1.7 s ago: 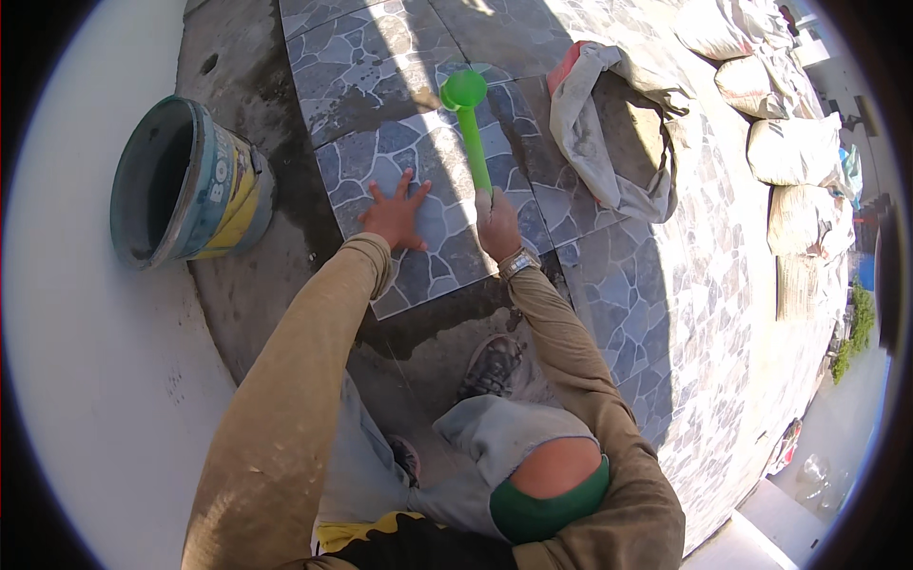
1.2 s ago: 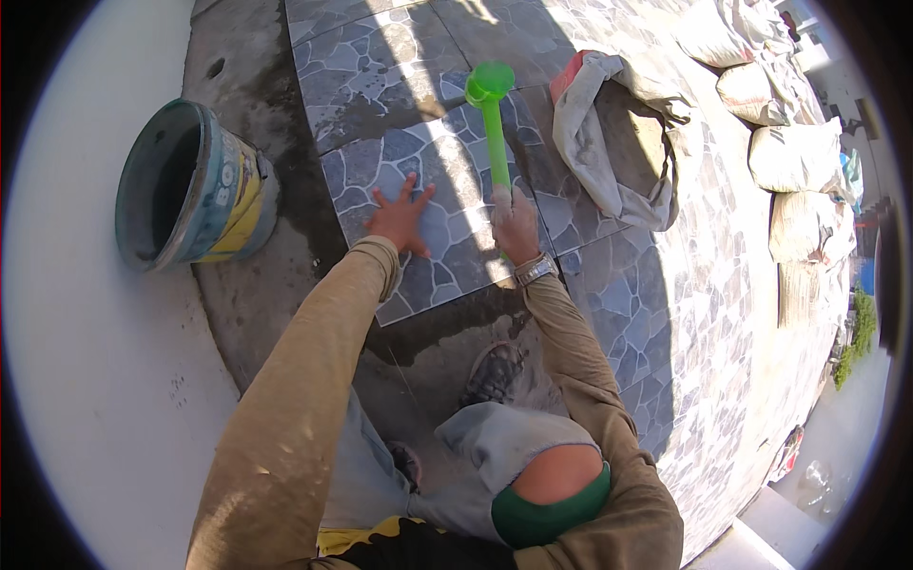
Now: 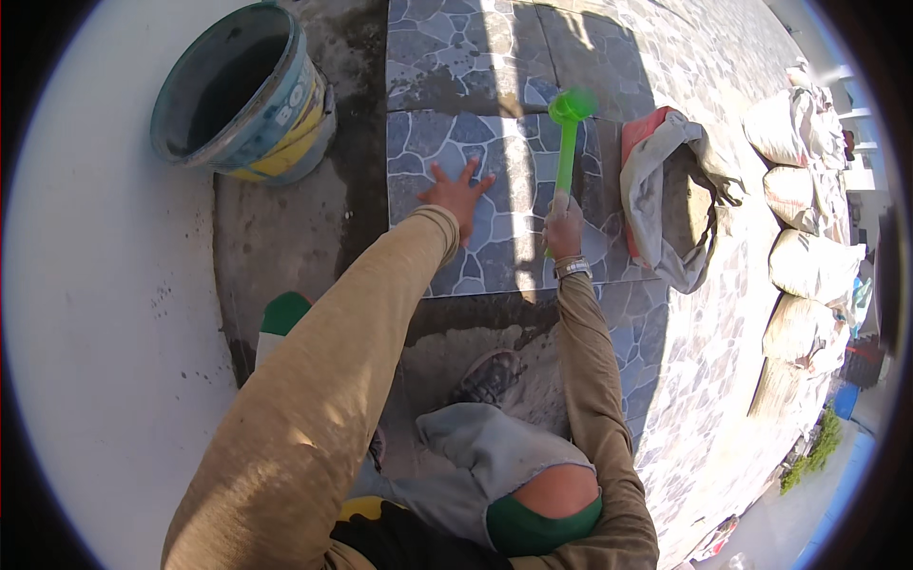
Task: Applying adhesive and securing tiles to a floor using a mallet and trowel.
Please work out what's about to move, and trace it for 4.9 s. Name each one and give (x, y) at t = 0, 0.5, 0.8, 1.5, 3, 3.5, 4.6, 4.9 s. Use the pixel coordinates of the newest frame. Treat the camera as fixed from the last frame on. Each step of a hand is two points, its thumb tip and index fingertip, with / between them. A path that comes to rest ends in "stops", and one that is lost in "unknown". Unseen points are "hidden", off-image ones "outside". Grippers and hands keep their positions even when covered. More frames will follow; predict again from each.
green rubber mallet: (568, 140) (561, 161) (553, 178) (544, 175) (522, 160) (558, 173) (514, 218) (517, 238)
right hand: (558, 195)/(550, 209) (554, 209)/(548, 222) (543, 235)/(545, 239) (543, 238)/(540, 252) (519, 237)/(515, 248) (542, 229)/(538, 241) (523, 275)/(524, 284) (513, 292)/(518, 297)

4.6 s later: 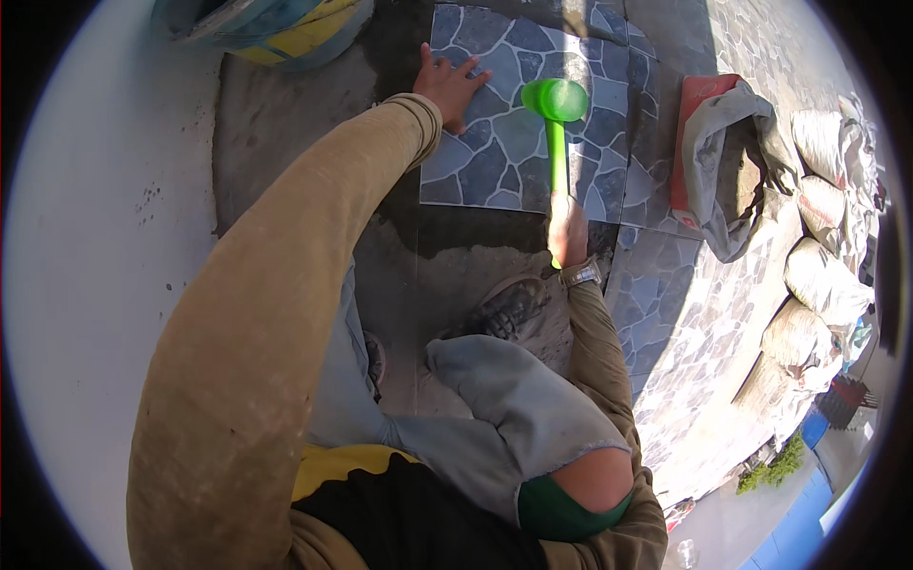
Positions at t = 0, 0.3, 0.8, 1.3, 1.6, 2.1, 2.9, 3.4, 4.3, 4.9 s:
green rubber mallet: (556, 135) (557, 156) (513, 137) (529, 149) (477, 154) (478, 186) (501, 103) (498, 118) (502, 151) (514, 154)
left hand: (453, 127)/(488, 74) (429, 114)/(477, 74) (418, 115)/(470, 77) (422, 112)/(459, 66) (423, 109)/(449, 64) (429, 111)/(454, 66) (425, 133)/(428, 75) (429, 131)/(431, 74) (426, 131)/(432, 78) (407, 288)/(424, 272)
right hand: (558, 196)/(556, 207) (547, 213)/(549, 220) (520, 213)/(521, 211) (528, 218)/(530, 222) (505, 223)/(511, 224) (511, 237)/(518, 242) (515, 185)/(517, 188) (510, 176)/(512, 185) (520, 216)/(523, 219) (529, 210)/(533, 223)

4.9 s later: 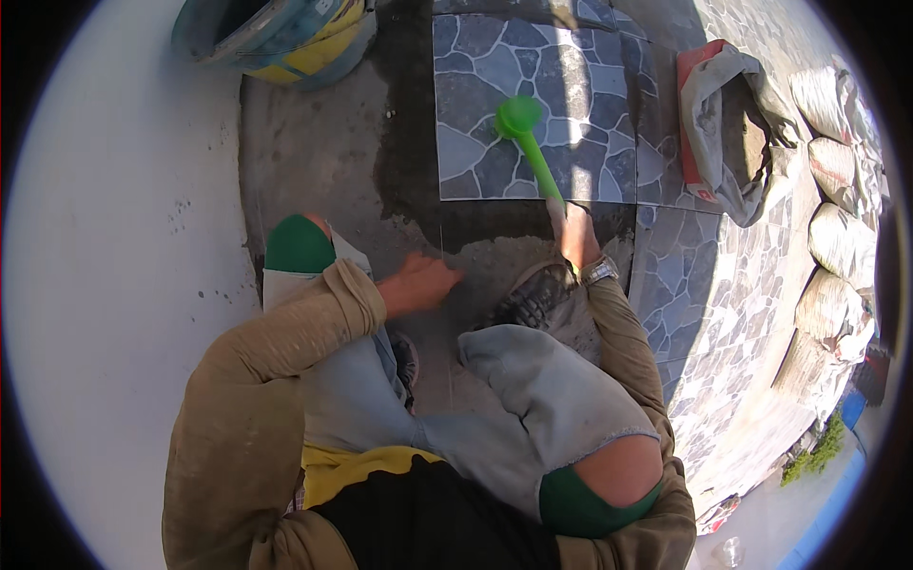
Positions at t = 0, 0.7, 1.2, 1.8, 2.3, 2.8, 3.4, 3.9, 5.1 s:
green rubber mallet: (531, 148) (524, 151) (528, 175) (530, 170) (488, 179) (525, 157) (524, 143) (510, 157) (489, 195)
left hand: (439, 286)/(455, 269) (432, 294)/(435, 289) (448, 148)/(465, 109) (457, 122)/(482, 77) (446, 125)/(473, 78) (442, 118)/(470, 77) unknown
right hand: (550, 200)/(557, 214) (549, 205)/(553, 217) (553, 226)/(558, 237) (548, 228)/(555, 230) (528, 243)/(526, 230) (548, 218)/(553, 228) (535, 196)/(538, 204) (541, 212)/(545, 220) (527, 240)/(538, 243)

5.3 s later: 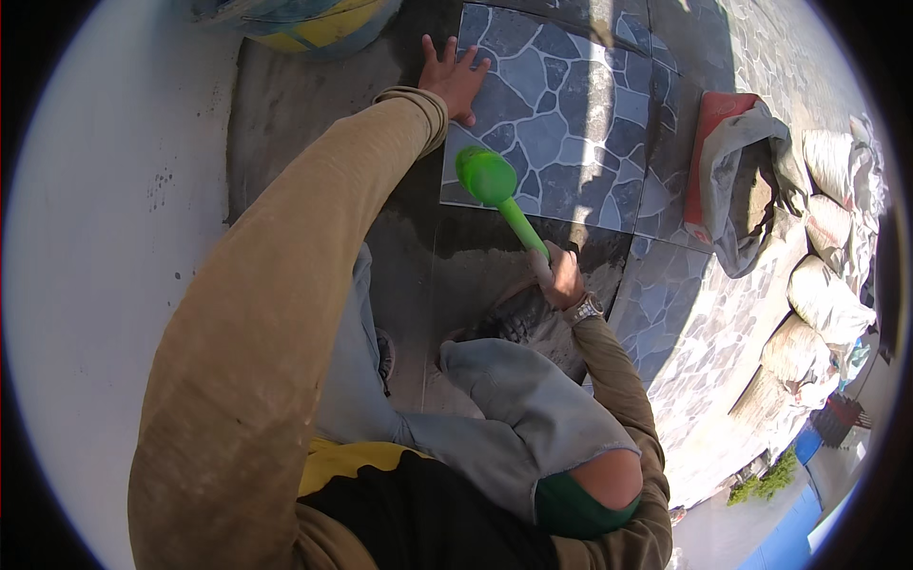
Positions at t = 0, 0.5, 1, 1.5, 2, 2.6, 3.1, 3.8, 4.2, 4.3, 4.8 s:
green rubber mallet: (508, 208) (524, 81) (536, 111) (615, 107) (605, 82) (633, 90) (623, 66) (628, 137) (608, 119) (598, 110) (565, 113)
left hand: (463, 117)/(483, 60) (454, 121)/(466, 62) (451, 117)/(472, 60) (475, 105)/(533, 102) (473, 104)/(528, 101) (489, 138)/(539, 94) (487, 137)/(535, 94) (498, 142)/(546, 99) (486, 134)/(528, 78) (481, 131)/(515, 66) (481, 133)/(513, 65)
right hand: (533, 252)/(537, 255) (528, 158)/(524, 174) (541, 178)/(538, 188) (592, 167)/(579, 175) (589, 149)/(585, 156) (605, 158)/(599, 163) (601, 127)/(593, 137) (593, 182)/(593, 186) (584, 192)/(589, 197) (582, 179)/(588, 187) (734, 224)/(742, 231)

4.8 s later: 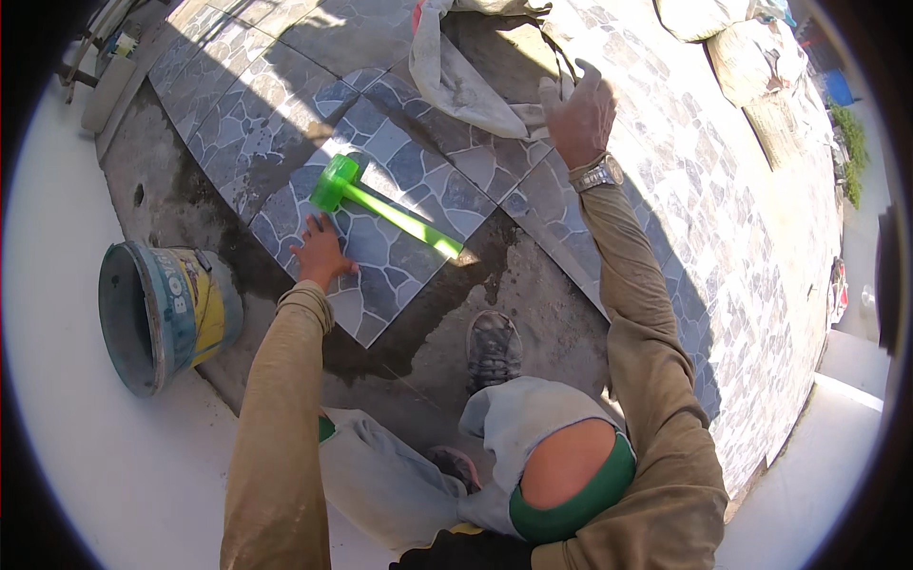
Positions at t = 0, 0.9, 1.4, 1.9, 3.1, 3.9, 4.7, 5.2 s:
green rubber mallet: (374, 205) (374, 205) (374, 205) (374, 205) (385, 200) (576, 327) stops
open red and gray cement sack: (488, 64) (560, 119) (662, 218) (677, 269) stops
trowel with blue handle: hidden (629, 392) (629, 392) (629, 392) (629, 392) (629, 392) (560, 263) (465, 181)
left hand: (362, 267)/(328, 208) (356, 263)/(327, 206) (354, 258)/(328, 203) (362, 256)/(331, 208) (159, 321)/(170, 314) (140, 334)/(147, 323) (155, 326)/(168, 320) (170, 344)/(168, 324)
right hand: (548, 93)/(565, 83) (650, 147)/(659, 154) (741, 298)/(749, 307) (779, 275)/(785, 266) (425, 229)/(435, 213) (651, 367)/(656, 356) (572, 310)/(573, 304) (463, 206)/(471, 211)

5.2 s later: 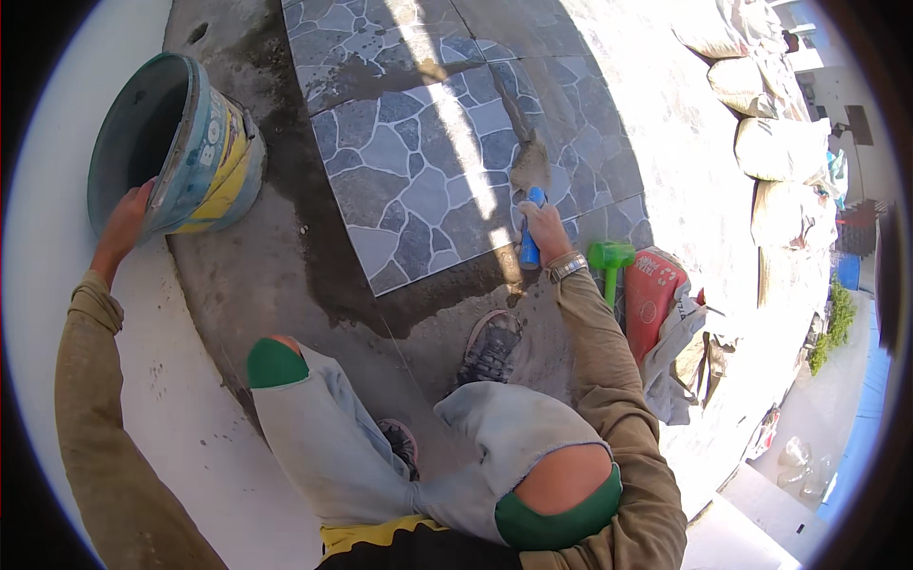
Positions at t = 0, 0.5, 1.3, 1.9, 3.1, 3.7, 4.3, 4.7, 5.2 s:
trowel with blue handle: (532, 185) (497, 92) (499, 80) (346, 126) (526, 117) (396, 114) (373, 115) (361, 121) (464, 288)
left hand: (145, 204)/(151, 181) (157, 202)/(165, 181) (156, 195)/(166, 175) (157, 198)/(166, 182) (154, 196)/(163, 178) (158, 196)/(168, 181) (162, 190)/(171, 176) (156, 196)/(166, 184) (137, 190)/(146, 170)
right hand: (520, 205)/(522, 213) (494, 108)/(498, 115) (496, 104)/(509, 113) (358, 147)/(378, 136) (516, 140)/(521, 148) (387, 150)/(406, 151) (364, 147)/(385, 144) (374, 186)/(392, 171) (523, 278)/(504, 268)

